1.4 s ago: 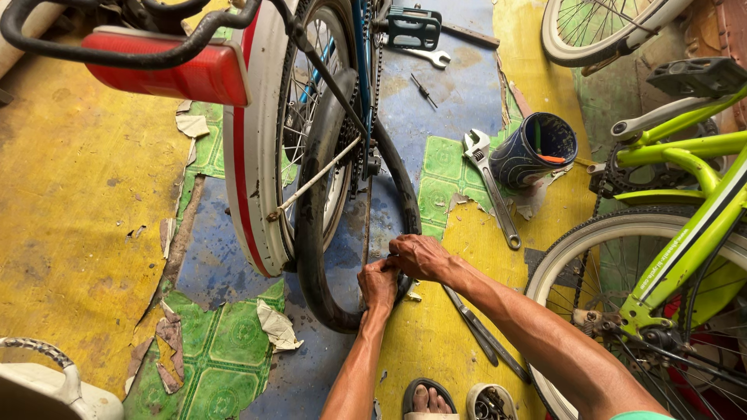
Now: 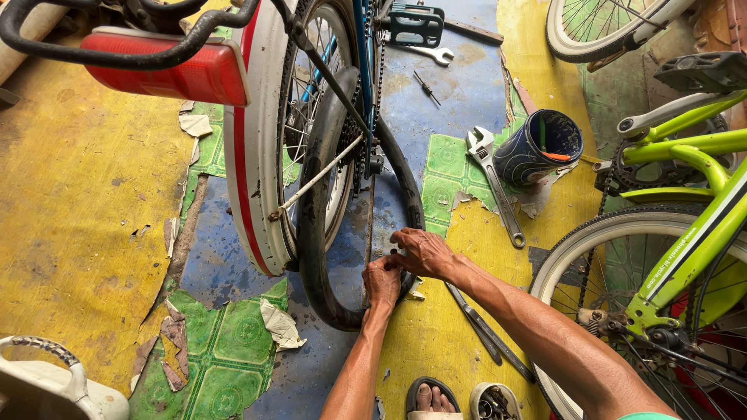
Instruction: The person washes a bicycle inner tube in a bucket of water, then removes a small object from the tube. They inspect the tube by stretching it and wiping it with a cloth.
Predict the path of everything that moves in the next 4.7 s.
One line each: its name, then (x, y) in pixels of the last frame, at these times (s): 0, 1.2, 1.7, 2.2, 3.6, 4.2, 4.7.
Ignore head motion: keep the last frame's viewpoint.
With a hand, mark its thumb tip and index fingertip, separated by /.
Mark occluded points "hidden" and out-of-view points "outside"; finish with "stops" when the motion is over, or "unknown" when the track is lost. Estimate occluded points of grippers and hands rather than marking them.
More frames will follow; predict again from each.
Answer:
right hand: (394, 257)/(398, 244) (394, 255)/(396, 252) (392, 263)/(387, 253) (393, 258)/(397, 251) (390, 259)/(393, 253) stops

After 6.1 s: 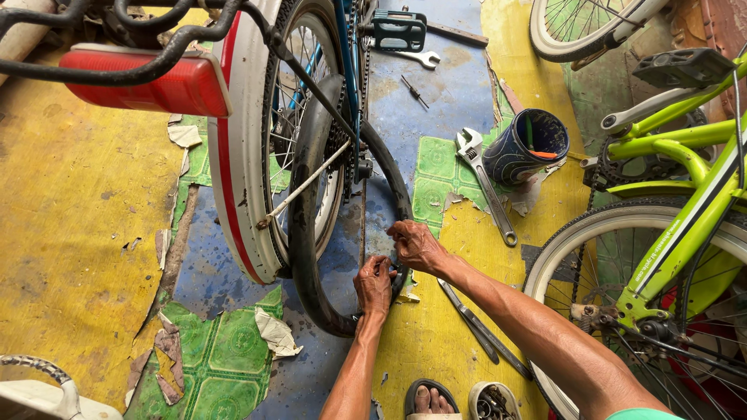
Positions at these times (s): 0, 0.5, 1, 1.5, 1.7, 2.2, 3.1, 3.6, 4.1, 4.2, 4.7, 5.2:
black rubber inner tube: (301, 243) (301, 244) (300, 248) (300, 247) (299, 245) (299, 253) (296, 252) (288, 261) (279, 254) (281, 252) (272, 257) (274, 259)
small dark valve piece: hidden hidden hidden hidden hidden hidden hidden (401, 301) (430, 315) (436, 317) (466, 331) (466, 331)
left hand: (387, 258)/(388, 258) (384, 253)/(387, 258) (380, 270)/(374, 267) (329, 281)/(293, 283) (315, 283)/(304, 287) (316, 308)/(309, 317) (307, 314)/(300, 316) (313, 317)/(312, 322) (265, 324)/(262, 300) (268, 320)/(267, 301) (275, 321)/(271, 314) (289, 322)/(286, 317)
right hand: (402, 237)/(390, 232) (387, 254)/(383, 253) (382, 253)/(377, 258) (406, 273)/(392, 267) (402, 282)/(388, 276) (401, 215)/(402, 185) (391, 189)/(389, 173) (400, 281)/(390, 286) (442, 317)/(435, 312) (446, 325)/(438, 320) (349, 352)/(329, 342) (306, 347)/(304, 344)

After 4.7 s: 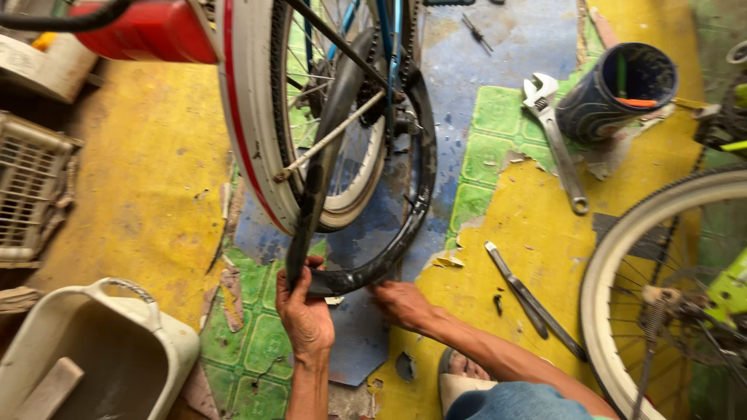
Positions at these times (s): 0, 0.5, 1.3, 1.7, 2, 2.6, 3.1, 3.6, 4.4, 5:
black rubber inner tube: (309, 210) (313, 212) (329, 218) (334, 225) (321, 214) (309, 221) (301, 229) (304, 226) (309, 217) (309, 220)
left hand: (304, 269)/(301, 262) (319, 271)/(316, 267) (364, 280)/(364, 277) (382, 287)/(380, 294) (357, 280)/(346, 282) (364, 283)/(361, 281) (351, 311)/(341, 303) (354, 305)/(344, 298) (362, 283)/(373, 274) (377, 294)/(370, 267)
right hand: (384, 305)/(365, 294) (344, 296)/(342, 294) (397, 244)/(412, 267) (421, 221)/(408, 227) (454, 234)/(427, 234) (419, 267)/(406, 268) (385, 236)/(382, 246) (420, 231)/(417, 228) (468, 229)/(466, 224) (455, 231)/(457, 226)

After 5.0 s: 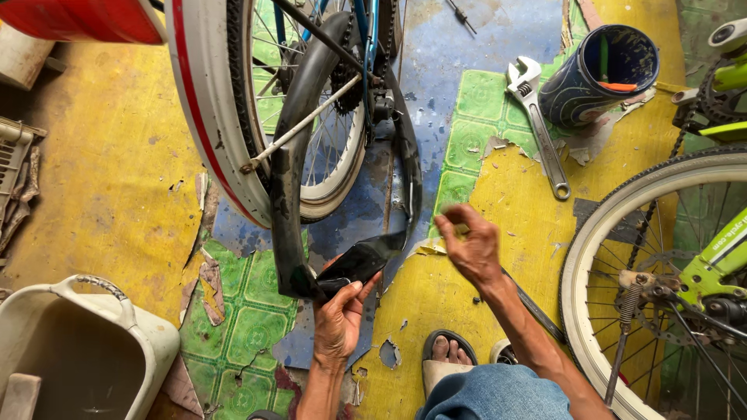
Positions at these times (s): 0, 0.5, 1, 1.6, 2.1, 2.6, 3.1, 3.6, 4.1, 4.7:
left hand: (356, 284)/(349, 257) (317, 277)/(329, 252) (310, 271)/(327, 248) (327, 279)/(324, 247) (323, 270)/(328, 263) (284, 275)/(286, 261) (353, 251)/(356, 246) (337, 247)/(352, 243) (313, 255)/(357, 239) (335, 263)/(370, 254)
right hand: (434, 219)/(437, 213) (402, 224)/(397, 231) (422, 250)/(408, 226) (417, 230)/(420, 229) (413, 218)/(430, 230) (416, 235)/(413, 225) (421, 234)/(421, 233) (410, 233)/(398, 224) (387, 263)/(359, 255) (376, 273)/(364, 229)

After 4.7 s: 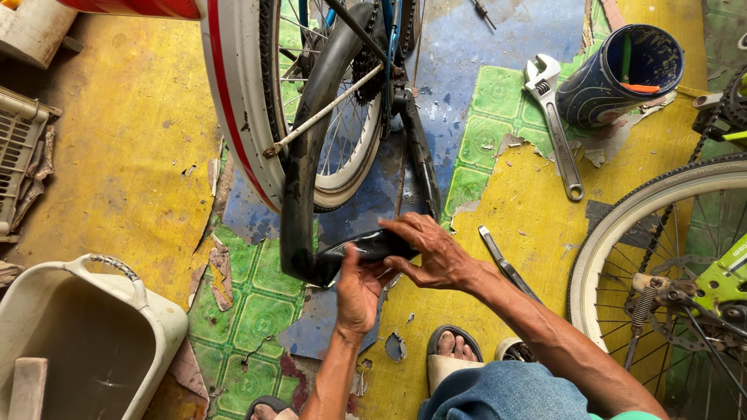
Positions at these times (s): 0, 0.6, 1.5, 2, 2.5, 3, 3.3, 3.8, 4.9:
left hand: (348, 253)/(383, 246) (332, 251)/(350, 242) (335, 259)/(347, 259) (376, 256)/(376, 253) (318, 260)/(330, 250) (340, 255)/(357, 244) (333, 255)/(355, 246) (329, 254)/(352, 252) (320, 264)/(342, 255)
right hand: (389, 264)/(379, 220) (431, 248)/(420, 227) (422, 250)/(434, 247) (406, 244)/(417, 251) (406, 261)/(398, 242) (415, 252)/(406, 238) (412, 258)/(409, 239) (416, 258)/(437, 228) (424, 240)/(411, 231)

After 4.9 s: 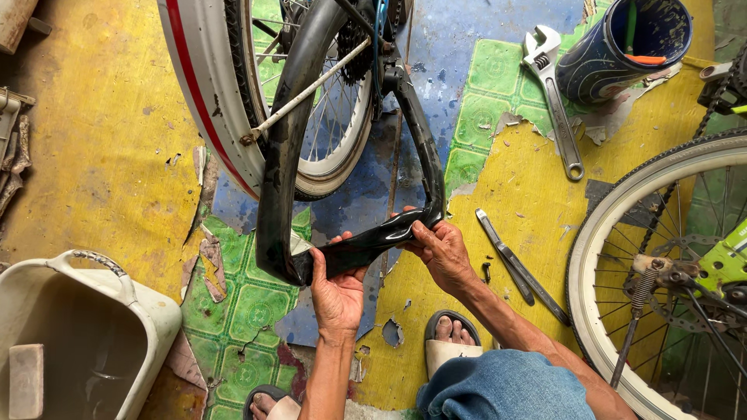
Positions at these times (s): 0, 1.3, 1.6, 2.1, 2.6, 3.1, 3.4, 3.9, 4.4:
left hand: (313, 252)/(335, 243) (319, 255)/(342, 239) (359, 249)/(355, 234) (359, 250)/(357, 237) (356, 250)/(357, 245) (357, 253)/(359, 248) (361, 251)/(367, 247) (360, 254)/(364, 249) (364, 257)/(367, 251)
right hand: (419, 225)/(406, 216) (427, 225)/(418, 224) (432, 215)/(423, 214) (417, 216)/(416, 227) (374, 264)/(372, 231) (375, 257)/(377, 238) (377, 252)/(380, 242) (377, 256)/(374, 242) (383, 260)/(378, 252)

